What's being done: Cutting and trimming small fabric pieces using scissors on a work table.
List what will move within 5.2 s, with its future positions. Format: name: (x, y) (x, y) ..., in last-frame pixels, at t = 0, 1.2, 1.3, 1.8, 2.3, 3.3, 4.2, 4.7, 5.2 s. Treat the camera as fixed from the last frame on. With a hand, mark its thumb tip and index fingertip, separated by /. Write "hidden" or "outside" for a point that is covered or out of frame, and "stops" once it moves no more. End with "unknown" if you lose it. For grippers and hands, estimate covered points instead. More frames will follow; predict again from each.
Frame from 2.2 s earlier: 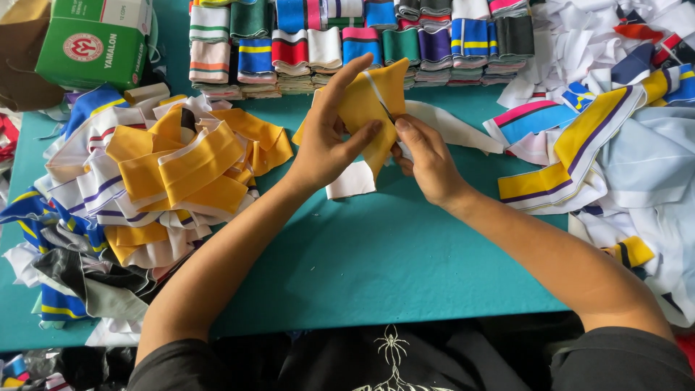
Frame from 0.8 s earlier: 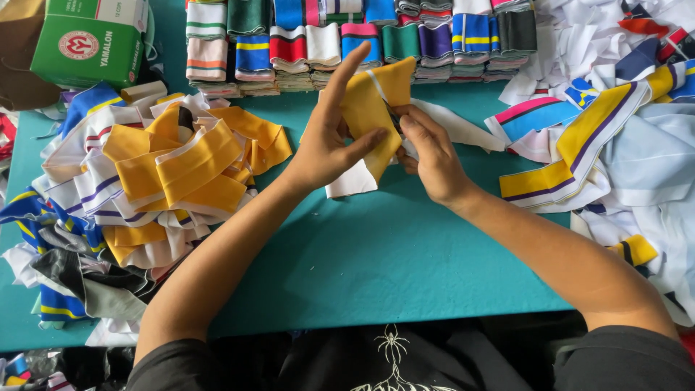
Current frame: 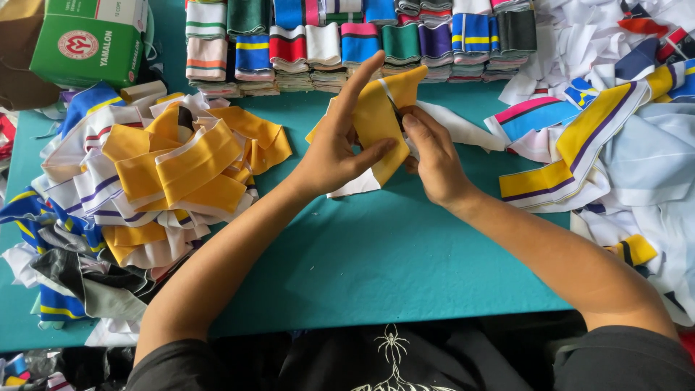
yellow fabric strip with white trim: (378, 114) (381, 122) (381, 121) (382, 124) (380, 124) (366, 132) (373, 118) (377, 137) (369, 121)
small scissors with white handle: (403, 124) (405, 127) (405, 127) (404, 129) (404, 129) (487, 105) (416, 106) (420, 114) (435, 104)
left hand: (395, 138)/(377, 61) (399, 153)/(382, 57) (398, 154)/(381, 59) (399, 158)/(385, 61) (395, 156)/(381, 57) (349, 189)/(365, 125) (366, 129)/(351, 93) (369, 129)/(386, 122) (379, 139)/(374, 87)
right hand: (407, 118)/(391, 126) (409, 115)/(396, 128) (408, 116)/(394, 126) (410, 116)/(392, 123) (409, 118)/(401, 134) (468, 129)/(458, 123) (397, 118)/(399, 111) (393, 118)/(395, 114) (413, 101)/(416, 95)

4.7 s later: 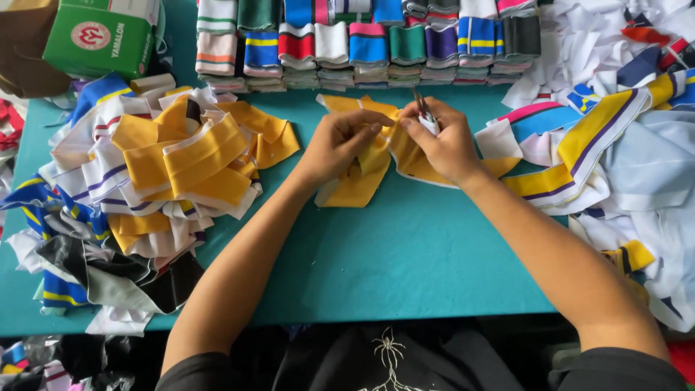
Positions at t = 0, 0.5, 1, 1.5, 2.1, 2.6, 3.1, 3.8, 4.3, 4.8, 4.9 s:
yellow fabric strip with white trim: (382, 136) (375, 120) (361, 102) (374, 103) (373, 106) (379, 113) (377, 112) (383, 117) (387, 124) (386, 124) (382, 121)
small scissors with white handle: (426, 115) (441, 105) (396, 139) (400, 135) (400, 136) (404, 135) stops
left hand: (376, 128)/(392, 121) (385, 138)/(382, 87) (375, 117)/(361, 64) (389, 124)/(362, 57) (390, 126)/(362, 55) (397, 134)/(375, 59) (400, 137)/(374, 57) (406, 144)/(384, 64) (409, 150)/(393, 68) (408, 152)/(389, 68) (403, 147)/(382, 67)
right hand: (399, 118)/(401, 114) (420, 102)/(422, 96) (404, 126)/(390, 156) (404, 124)/(400, 151) (406, 123)/(404, 151) (409, 121)/(404, 148) (410, 121)/(410, 150) (413, 120)/(405, 144) (416, 118)/(406, 147) (413, 123)/(409, 153) (417, 124)/(407, 150)

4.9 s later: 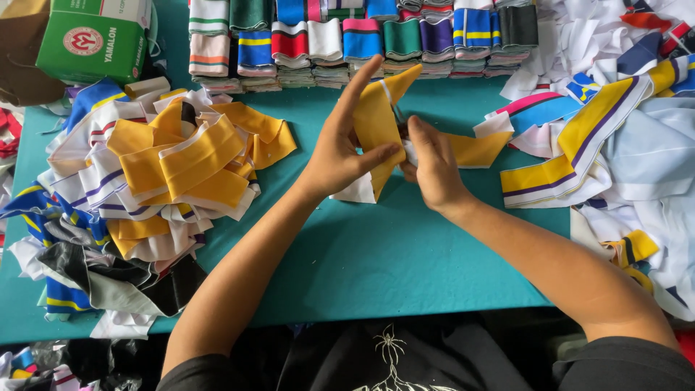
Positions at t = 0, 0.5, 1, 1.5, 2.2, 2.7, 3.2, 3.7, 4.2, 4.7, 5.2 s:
yellow fabric strip with white trim: (377, 117) (350, 113) (382, 130) (395, 132) (384, 136) (402, 106) (390, 116) (388, 108) (385, 104) (382, 111) (384, 115)
small scissors with white handle: (404, 130) (428, 135) (418, 130) (430, 123) (415, 143) (428, 118) (426, 116) (438, 105) (431, 106) (423, 124) (452, 94)
left hand: (399, 143)/(376, 62) (308, 87)/(318, 61) (380, 157)/(384, 85) (393, 163)/(374, 106) (343, 173)/(359, 166) (418, 118)/(405, 126) (388, 110)/(380, 106) (373, 106)/(371, 114) (395, 119)/(365, 67) (361, 102)/(331, 60) (368, 111)/(368, 82)
right hand: (413, 118)/(404, 145) (428, 148)/(429, 134) (394, 144)/(391, 104) (404, 134)/(410, 125) (389, 143)/(392, 136) (405, 113)/(393, 86) (404, 118)/(402, 102) (424, 103)/(414, 87) (401, 113)/(403, 115) (391, 141)/(415, 129) (424, 100)/(439, 75)

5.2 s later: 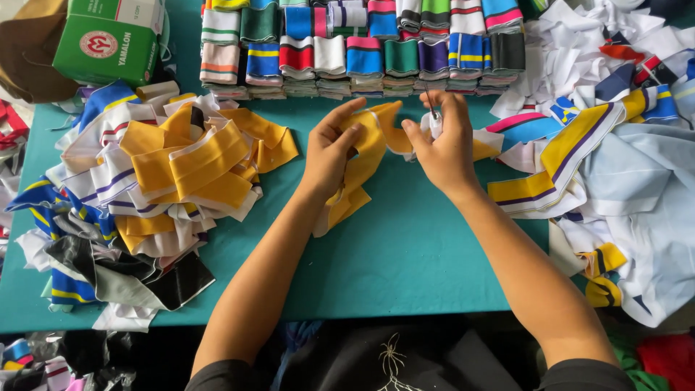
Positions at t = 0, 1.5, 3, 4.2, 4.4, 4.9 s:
small scissors with white handle: (434, 117) (401, 145) (405, 147) (402, 143) stops
left hand: (356, 128)/(357, 101) (390, 150)/(369, 86) (394, 161)/(379, 85) (387, 143)/(375, 87) (376, 132)/(373, 99) (391, 145)/(376, 95)
right hand: (409, 121)/(423, 99) (405, 128)/(397, 164) (405, 122)/(405, 160) (407, 126)/(394, 156) (401, 131)/(386, 159) (406, 128)/(394, 168)

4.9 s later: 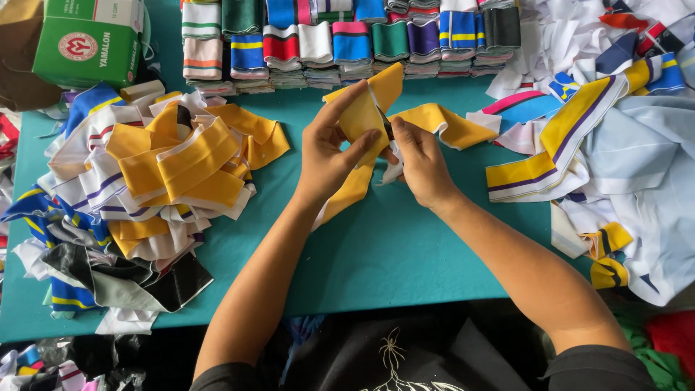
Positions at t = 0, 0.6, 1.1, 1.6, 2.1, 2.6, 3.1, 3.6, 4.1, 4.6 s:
yellow fabric strip with white trim: (363, 117) (363, 115) (364, 118) (365, 117) (370, 120) (373, 122) (375, 123) (378, 125) (371, 124) (366, 126)
small scissors with white handle: (390, 133) (389, 135) (390, 133) (391, 132) (393, 130) (397, 132) (398, 131) (400, 130) (442, 109) (412, 110)
left hand: (380, 133)/(362, 81) (378, 130)/(356, 78) (382, 135)/(360, 80) (381, 133)/(358, 77) (386, 142)/(363, 77) (392, 149)/(368, 79) (392, 152)/(370, 81) (395, 154)/(375, 83) (387, 146)/(363, 76) (343, 114)/(350, 93)
right hand: (396, 115)/(386, 157) (392, 116)/(390, 154) (396, 119)/(387, 155) (399, 117)/(387, 153) (399, 115)/(390, 151) (397, 104)/(394, 152) (399, 104)/(399, 151) (400, 104)/(400, 149) (435, 103)/(424, 105) (384, 124)/(397, 124)

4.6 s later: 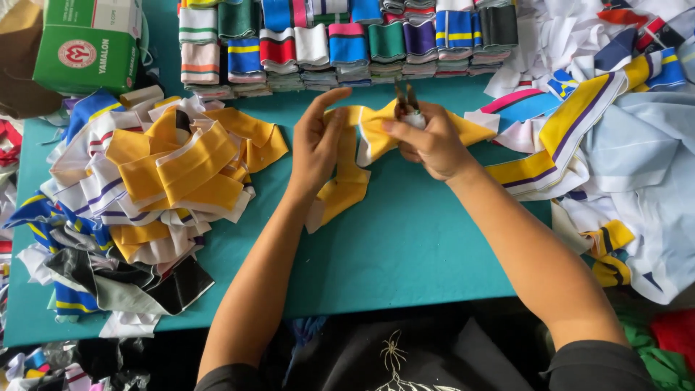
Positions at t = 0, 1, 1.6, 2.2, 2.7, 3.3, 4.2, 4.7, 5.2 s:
small scissors with white handle: (409, 109) (423, 134) (420, 110) (378, 137) (382, 135) (384, 136) (385, 131) stops
left hand: (340, 113)/(347, 92) (330, 113)/(342, 91) (340, 111)/(346, 91) (354, 112)/(343, 78) (364, 115)/(353, 81) (377, 127)/(352, 74) (363, 119)/(364, 99) (373, 124)/(360, 90) (376, 124)/(361, 88)
right hand: (382, 123)/(395, 123) (406, 162)/(417, 158) (399, 114)/(401, 111) (386, 120)/(376, 159) (388, 116)/(381, 164) (389, 119)/(384, 157) stops

